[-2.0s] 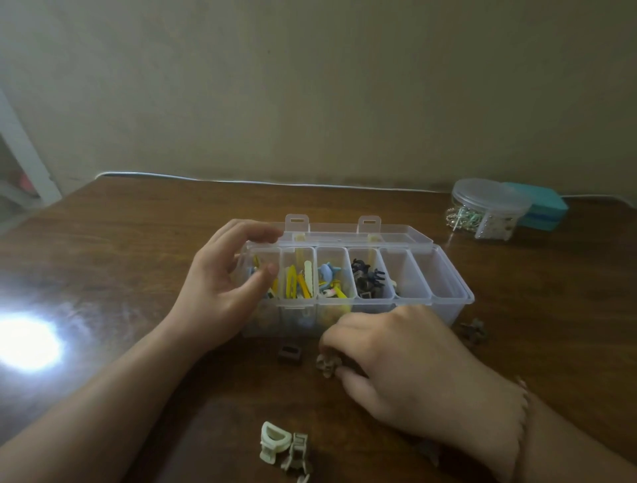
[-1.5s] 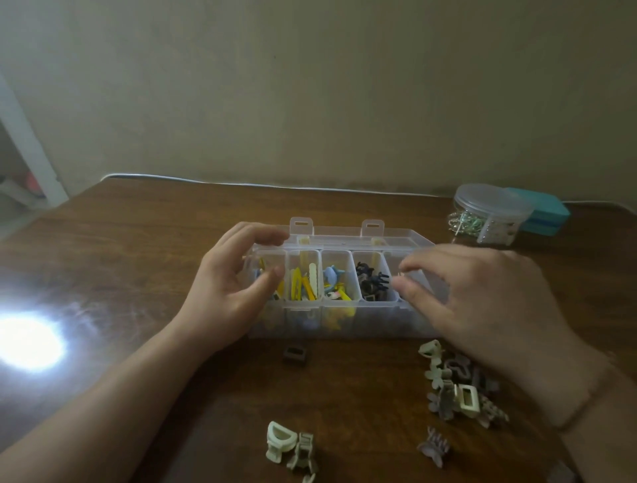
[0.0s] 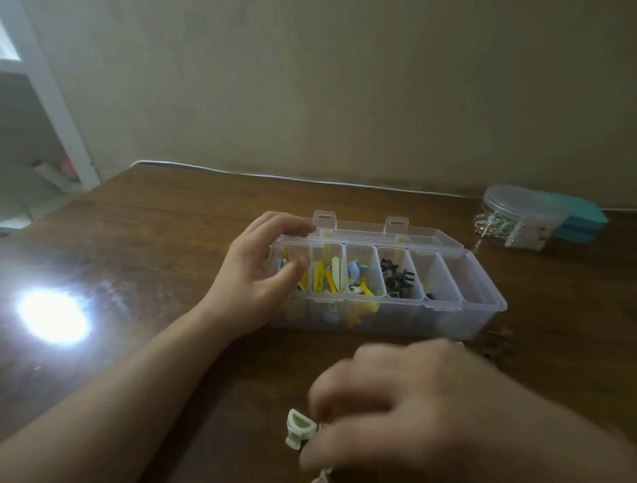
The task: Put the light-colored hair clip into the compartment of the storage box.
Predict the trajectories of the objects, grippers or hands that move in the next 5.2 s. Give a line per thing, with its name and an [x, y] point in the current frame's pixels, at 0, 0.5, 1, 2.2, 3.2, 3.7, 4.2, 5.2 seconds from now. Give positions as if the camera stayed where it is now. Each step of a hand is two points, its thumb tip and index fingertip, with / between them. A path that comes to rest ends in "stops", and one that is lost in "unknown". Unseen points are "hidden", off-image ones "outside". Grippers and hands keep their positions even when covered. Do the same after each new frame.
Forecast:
clear storage box with yellow handle: [383, 284] [381, 282] [380, 280] [383, 283] [348, 282] [353, 285] [361, 286] [363, 286]
small beige hair clip: [322, 476] hidden hidden [432, 291] hidden hidden hidden hidden
mauve butterfly hair clip: [456, 450] [456, 450] [456, 450] [456, 450] [456, 450] [456, 450] [447, 422] hidden
left hand: [304, 253]/[315, 229] [307, 252]/[317, 229] [305, 253]/[316, 230] [307, 253]/[317, 231] [288, 273]/[302, 220] [304, 291]/[311, 224] [306, 290]/[312, 224] [325, 327]/[337, 245]
right hand: [330, 471]/[300, 456] [411, 302]/[404, 283] [363, 360]/[353, 327] [304, 433]/[284, 418] outside/[539, 460] [450, 285]/[443, 285] [444, 425]/[436, 412] [497, 347]/[482, 306]

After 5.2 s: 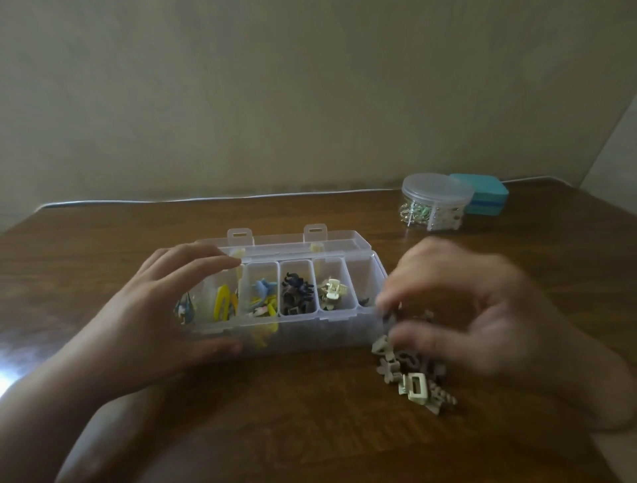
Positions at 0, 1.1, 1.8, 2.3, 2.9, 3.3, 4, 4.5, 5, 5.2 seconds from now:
clear storage box with yellow handle: [277, 301] [294, 308] [294, 308] [294, 309] [298, 309] [295, 294] [299, 306] hidden hidden hidden
brown looped hair clip: [408, 359] [408, 359] [408, 359] [408, 359] [395, 267] [393, 319] [393, 319] [393, 319] hidden hidden
dark brown square claw clip: [437, 372] [437, 372] [437, 372] [437, 372] [437, 372] [437, 372] [395, 277] [390, 295] stops
cream rectangular hair clip: [416, 387] [416, 387] [416, 387] [416, 387] [416, 387] [416, 387] [416, 387] [416, 387] [411, 362] [409, 351]
left hand: [239, 353]/[246, 264] [242, 360]/[250, 265] [243, 360]/[251, 266] [242, 357]/[251, 265] [249, 355]/[254, 261] [250, 343]/[223, 228] [222, 364]/[235, 270] unknown
right hand: [390, 338]/[373, 301] [382, 289]/[367, 259] [416, 295]/[410, 289] [409, 318]/[420, 312] [404, 266]/[399, 263] [458, 379]/[412, 344] [397, 290]/[385, 266] unknown

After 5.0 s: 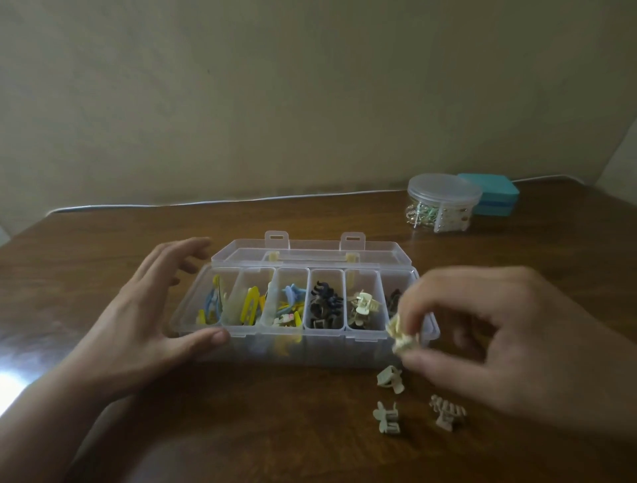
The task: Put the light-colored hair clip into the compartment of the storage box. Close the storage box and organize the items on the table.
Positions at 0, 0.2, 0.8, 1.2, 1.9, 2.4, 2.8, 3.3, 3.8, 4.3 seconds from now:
beige flower hair clip: [387, 417] [387, 417] [387, 417] [387, 417] [420, 272] [396, 303] [396, 303] [396, 303] hidden hidden
cream rectangular hair clip: [416, 376] [414, 363] [407, 324] [407, 324] [407, 324] [407, 324] [407, 324] [407, 324] [407, 324] hidden
cream triangular hair clip: [390, 378] [390, 378] [390, 378] [390, 378] [390, 378] [404, 361] [414, 348] [417, 307] hidden hidden

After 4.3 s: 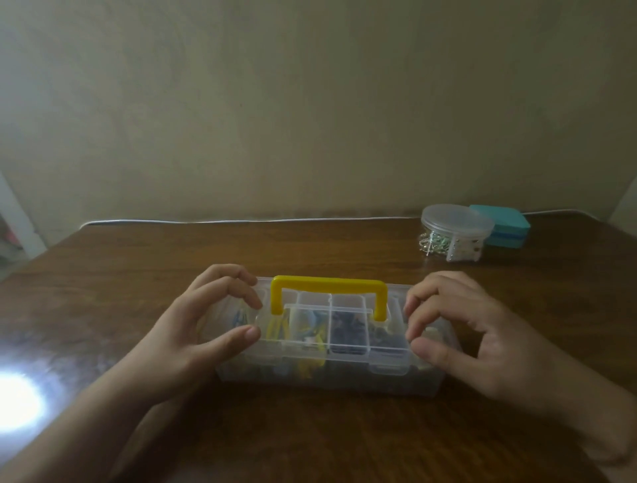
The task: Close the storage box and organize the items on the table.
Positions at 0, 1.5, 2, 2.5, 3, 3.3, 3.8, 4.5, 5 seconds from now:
clear storage box with yellow handle: [328, 337] [322, 212] [327, 201] [319, 205] stops
round clear lidded jar: [455, 233] [455, 233] [455, 233] [449, 228] [302, 180] [288, 183] stops
teal case: [506, 226] [506, 226] [506, 226] [506, 226] [506, 226] [506, 226] [490, 225] [414, 193] [344, 189]
left hand: [258, 331]/[262, 305] [290, 217]/[291, 187] [300, 226]/[275, 189] [297, 245]/[270, 216] [296, 247]/[290, 243] [295, 246]/[292, 242] [301, 250]/[296, 248] [302, 249]/[298, 246] [298, 248]/[293, 245]
right hand: [417, 345]/[406, 337] [346, 215]/[344, 186] [372, 210]/[374, 181] [425, 241]/[466, 216] [281, 184]/[312, 159] [263, 187]/[302, 161] [473, 218]/[492, 210] [398, 200]/[430, 178] [342, 193]/[360, 171]

